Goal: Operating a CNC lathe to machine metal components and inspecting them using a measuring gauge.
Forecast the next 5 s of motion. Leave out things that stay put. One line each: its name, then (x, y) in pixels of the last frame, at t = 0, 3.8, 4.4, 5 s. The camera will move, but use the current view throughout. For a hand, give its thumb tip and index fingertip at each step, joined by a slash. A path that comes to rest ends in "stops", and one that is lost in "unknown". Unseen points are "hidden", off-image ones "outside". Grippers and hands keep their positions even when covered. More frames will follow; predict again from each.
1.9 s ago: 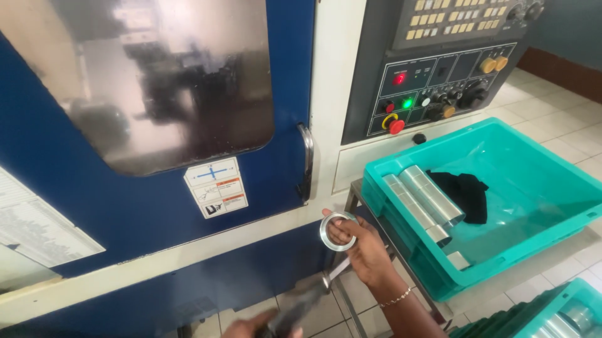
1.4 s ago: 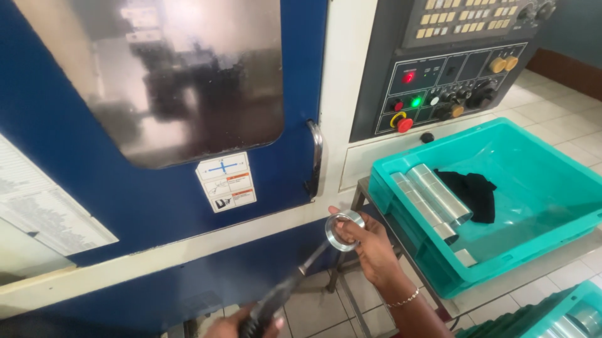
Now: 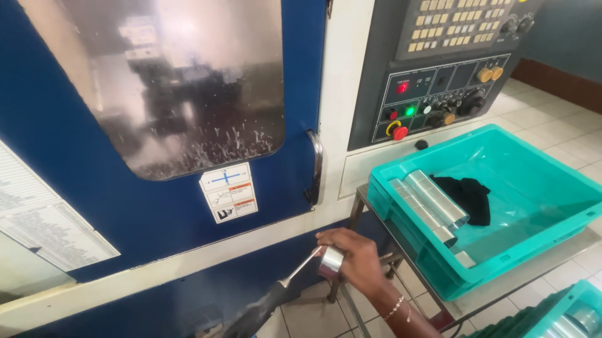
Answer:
shiny metal ring: (330, 262) outside hidden hidden
right hand: (325, 248)/(322, 240) outside unknown

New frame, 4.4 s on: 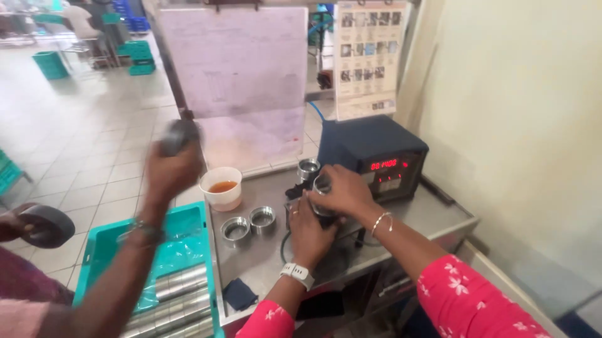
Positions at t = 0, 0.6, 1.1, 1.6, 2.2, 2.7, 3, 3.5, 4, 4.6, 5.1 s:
shiny metal ring: (324, 192) (319, 189) (322, 199) (321, 194) (320, 196) (322, 193) (335, 155) (325, 194) (325, 191) (371, 174) (435, 237)
left hand: (343, 221)/(304, 193) (335, 218)/(310, 194) (335, 219)/(303, 196) (336, 218)/(306, 195) (335, 218)/(306, 196) (336, 217)/(307, 195) (337, 217)/(308, 194) (335, 218)/(309, 195) (336, 219)/(307, 196) (337, 218)/(306, 194) (369, 247)/(354, 210)
right hand: (309, 195)/(325, 175) (310, 202)/(316, 180) (329, 215)/(307, 198) (328, 212)/(308, 185) (321, 212)/(309, 183) (318, 206)/(312, 181) (322, 170)/(331, 148) (316, 213)/(314, 185) (317, 211)/(329, 192) (356, 204)/(377, 145) (429, 250)/(478, 235)

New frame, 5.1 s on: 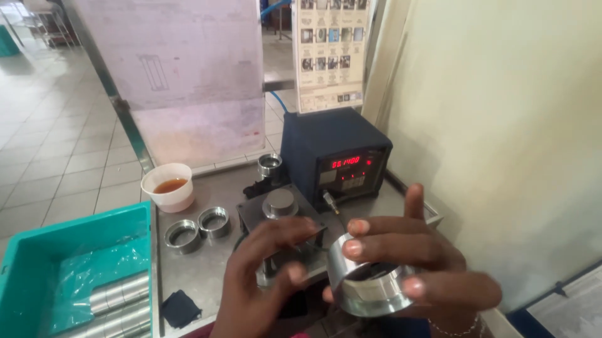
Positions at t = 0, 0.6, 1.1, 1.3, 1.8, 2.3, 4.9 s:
shiny metal ring: (370, 277) (353, 277) (346, 269) (346, 274) (339, 291) (336, 282) hidden
left hand: (310, 271)/(299, 226) (320, 308)/(310, 256) (330, 316)/(311, 267) (327, 337)/(318, 290) outside/(320, 304) (314, 335)/(323, 304) outside
right hand: (363, 291)/(417, 279) (329, 292)/(402, 258) (327, 282)/(360, 255) (321, 296)/(373, 234) (318, 318)/(366, 241) (326, 321)/(345, 239) unknown

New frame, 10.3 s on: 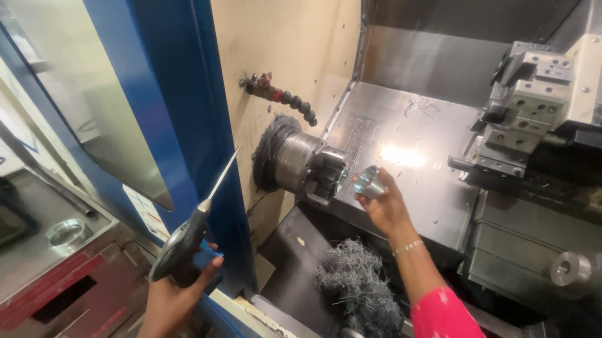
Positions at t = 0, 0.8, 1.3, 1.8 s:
black air blow gun: (182, 249) (327, 243) (345, 215) (339, 218)
shiny metal ring: (370, 183) (385, 184) (393, 297) (403, 312)
left hand: (218, 263)/(204, 238) (320, 269)/(306, 251) (330, 236)/(327, 216) (321, 236)/(321, 224)
right hand: (382, 172)/(370, 170) (395, 167)/(376, 174) (412, 285)/(388, 284) (420, 308)/(404, 301)

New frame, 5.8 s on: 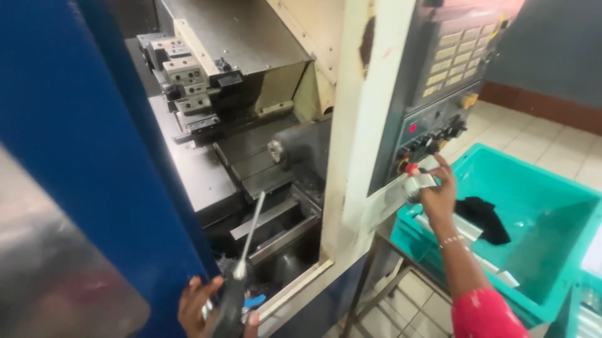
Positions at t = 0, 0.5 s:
shiny metal ring: (419, 186) (375, 267)
blue sliding lathe door with window: (80, 207) (126, 215)
right hand: (420, 183)/(426, 178) (372, 260)/(367, 252)

